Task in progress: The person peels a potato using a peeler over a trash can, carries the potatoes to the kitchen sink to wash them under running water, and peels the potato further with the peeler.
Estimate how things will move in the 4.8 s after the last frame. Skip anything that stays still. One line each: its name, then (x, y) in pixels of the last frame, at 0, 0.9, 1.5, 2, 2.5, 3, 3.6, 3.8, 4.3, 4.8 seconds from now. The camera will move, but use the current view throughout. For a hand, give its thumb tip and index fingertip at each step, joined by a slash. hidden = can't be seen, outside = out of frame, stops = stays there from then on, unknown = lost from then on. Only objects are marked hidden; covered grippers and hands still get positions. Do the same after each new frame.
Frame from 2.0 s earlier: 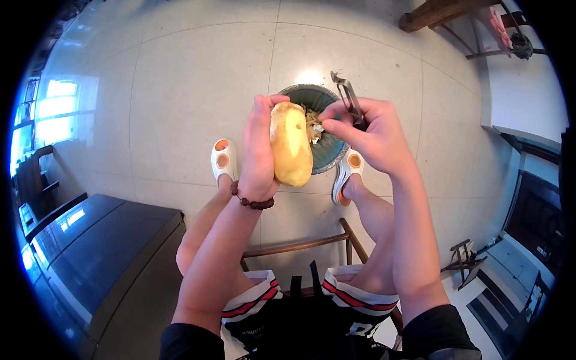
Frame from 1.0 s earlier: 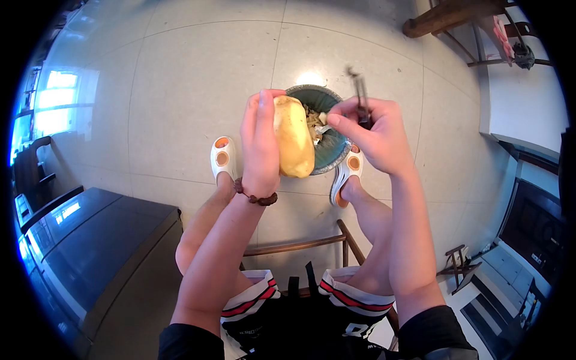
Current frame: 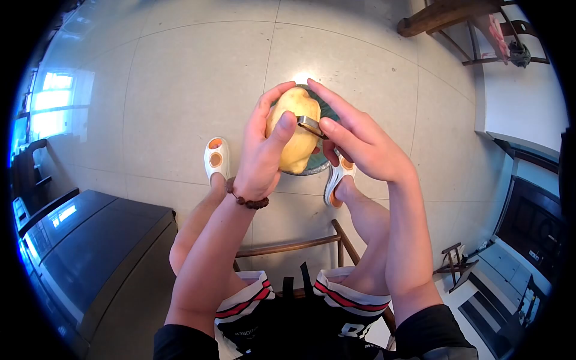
yellow potato: (295, 130) (299, 152) (302, 157) (302, 159) (301, 162) (290, 147) (286, 135) (286, 135) (290, 130) (303, 185)
metal vegetable peeler: (316, 129) (325, 136) (328, 135) (327, 131) (324, 128) (338, 113) (337, 84) (336, 88) (341, 89) (360, 161)
left hand: (288, 109)/(294, 86) (303, 118)/(301, 106) (298, 111)/(314, 120) (299, 109)/(315, 125) (302, 110)/(315, 129) (271, 94)/(297, 115) (266, 92)/(286, 104) (266, 98)/(289, 102) (275, 101)/(291, 98) (311, 213)/(296, 129)
right hand: (320, 123)/(310, 87) (324, 125)/(317, 127) (326, 126)/(326, 133) (331, 124)/(330, 132) (331, 125)/(336, 133) (331, 125)/(345, 133) (313, 112)/(315, 106) (315, 114)/(314, 105) (329, 119)/(327, 111) (329, 190)/(326, 153)

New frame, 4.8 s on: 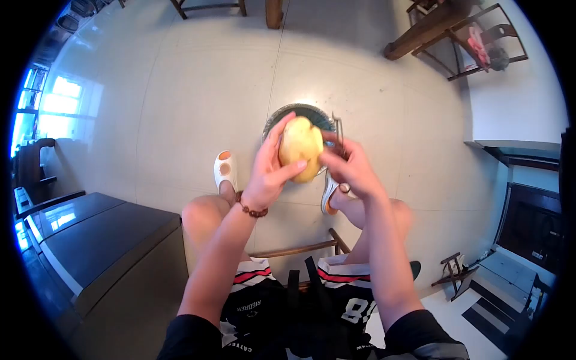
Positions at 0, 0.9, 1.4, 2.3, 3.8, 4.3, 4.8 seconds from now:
yellow potato: (301, 148) (309, 310) (307, 324) (320, 229) (313, 131) (313, 131) (307, 125)
metal vegetable peeler: (339, 139) (371, 317) (364, 343) (365, 249) (333, 135) stops
left hand: (306, 163)/(296, 117) (328, 330)/(294, 282) (328, 334)/(317, 302) (337, 234)/(324, 202) (322, 143)/(319, 117) (323, 143)/(320, 117) (315, 136)/(312, 109)
right hand: (318, 156)/(317, 138) (323, 321)/(335, 302) (378, 356)/(366, 337) (379, 265)/(376, 263) (338, 135)/(331, 148) stops

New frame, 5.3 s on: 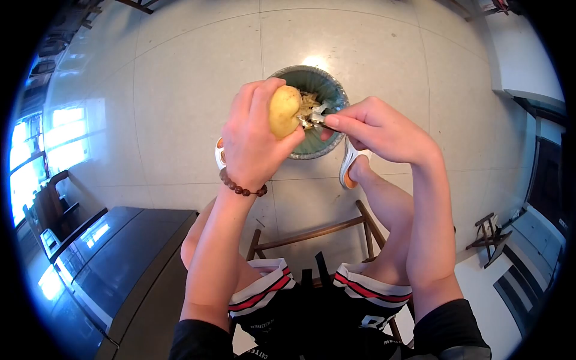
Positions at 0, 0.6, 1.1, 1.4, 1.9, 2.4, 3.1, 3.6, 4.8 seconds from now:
yellow potato: (284, 112) (285, 109) (280, 109) (275, 109) (275, 109) (268, 109) (275, 110) (270, 107) (295, 115)
metal vegetable peeler: (324, 124) (325, 123) (315, 122) (311, 122) (310, 125) (296, 115) (300, 117) (293, 114) (322, 91)
left hand: (294, 123)/(282, 84) (293, 120)/(283, 81) (291, 121)/(275, 83) (287, 120)/(269, 82) (285, 120)/(269, 83) (289, 118)/(263, 86) (291, 118)/(270, 86) (294, 116)/(262, 85) (320, 128)/(292, 90)
right hand: (327, 120)/(327, 141) (330, 119)/(330, 141) (318, 118)/(324, 141) (312, 116)/(316, 145) (309, 118)/(312, 146) (302, 118)/(307, 139) (305, 117)/(310, 143) (301, 116)/(308, 136) (303, 118)/(318, 114)

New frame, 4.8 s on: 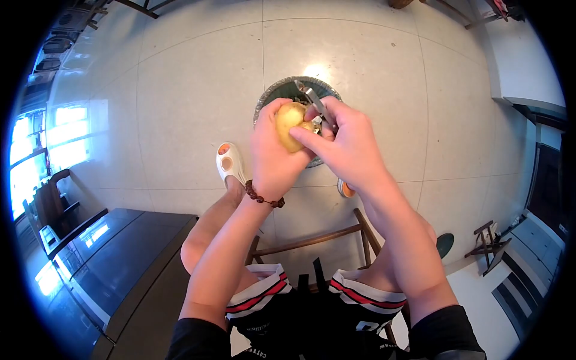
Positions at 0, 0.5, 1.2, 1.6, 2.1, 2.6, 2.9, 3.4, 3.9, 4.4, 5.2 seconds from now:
yellow potato: (292, 126) (289, 126) (281, 127) (269, 123) (276, 128) (281, 132) (275, 126) (278, 124) stops
metal vegetable peeler: (318, 104) (318, 104) (327, 111) (305, 130) (307, 134) (303, 137) (298, 131) (303, 125) (304, 124) (307, 126) (339, 109)
left hand: (316, 139)/(290, 102) (314, 137)/(284, 102) (297, 143)/(283, 104) (288, 136)/(268, 100) (283, 136)/(273, 101) (289, 142)/(280, 108) (292, 136)/(273, 103) (302, 134)/(277, 101) (303, 139)/(287, 96) (302, 139)/(286, 99) (306, 138)/(281, 93)
right hand: (299, 129)/(314, 126) (299, 129)/(310, 125) (322, 127)/(330, 125) (309, 131)/(314, 151) (313, 135)/(313, 148) (303, 136)/(310, 162) (300, 132)/(312, 150) (303, 132)/(316, 147) (307, 131)/(319, 146) (307, 134)/(322, 147) (304, 134)/(316, 133)

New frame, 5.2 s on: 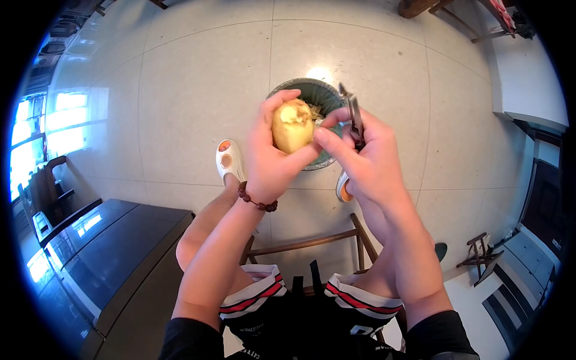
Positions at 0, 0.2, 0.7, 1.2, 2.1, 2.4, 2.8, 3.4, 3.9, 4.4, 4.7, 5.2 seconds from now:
yellow potato: (292, 126) (300, 130) (296, 134) (296, 131) (296, 135) (291, 134) (289, 146) (293, 158) (302, 163) (298, 165) (295, 160) (282, 152)
metal vegetable peeler: (354, 115) (350, 111) (349, 110) (354, 111) (351, 106) (353, 104) (349, 106) (352, 113) (366, 96) (353, 115) (346, 108) (348, 105)
left hand: (318, 141)/(296, 94) (328, 147)/(303, 96) (320, 144)/(311, 117) (319, 141)/(303, 118) (315, 142)/(298, 110) (309, 140)/(291, 108) (303, 142)/(283, 100) (309, 156)/(302, 116) (308, 131)/(312, 116) (293, 115)/(315, 124) (295, 118)/(307, 123) (280, 118)/(289, 111)
right hand: (317, 137)/(328, 136) (312, 135)/(322, 128) (320, 122)/(325, 129) (313, 133)/(317, 130) (319, 121)/(320, 122) (315, 123)/(319, 121) (314, 126)/(310, 103) (319, 126)/(317, 112) (330, 110)/(329, 107) (324, 127)/(322, 113) (313, 136)/(314, 115) (331, 124)/(332, 114)

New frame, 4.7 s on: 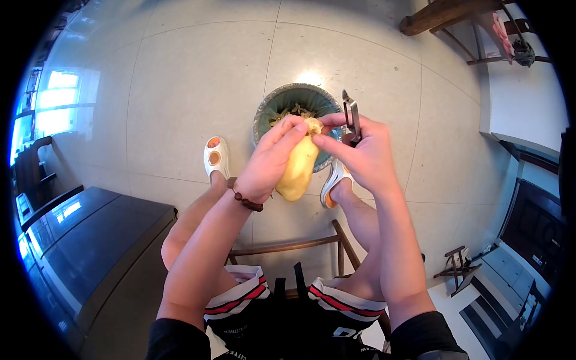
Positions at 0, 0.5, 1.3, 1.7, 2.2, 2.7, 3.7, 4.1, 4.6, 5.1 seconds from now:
yellow potato: (298, 164) (283, 155) (297, 144) (305, 145) (304, 145) (300, 149) (305, 160) (306, 153) (301, 145) (312, 140)
metal vegetable peeler: (352, 120) (351, 117) (349, 128) (321, 135) (316, 135) (309, 129) (327, 123) (354, 112) (358, 116) (352, 119)
left hand: (302, 123)/(312, 130) (287, 121)/(294, 116) (306, 152)/(306, 111) (304, 136)/(311, 111) (299, 121)/(312, 110) (290, 114)/(307, 111) (303, 119)/(322, 127) (307, 132)/(318, 122) (313, 144)/(308, 115) (322, 162)/(316, 117)
right hand: (319, 143)/(321, 122) (333, 133)/(334, 123) (322, 145)/(318, 114) (332, 133)/(314, 105) (323, 134)/(312, 103) (315, 129)/(309, 102) (339, 125)/(324, 136) (346, 121)/(338, 132) (335, 132)/(328, 116) (323, 156)/(328, 128)

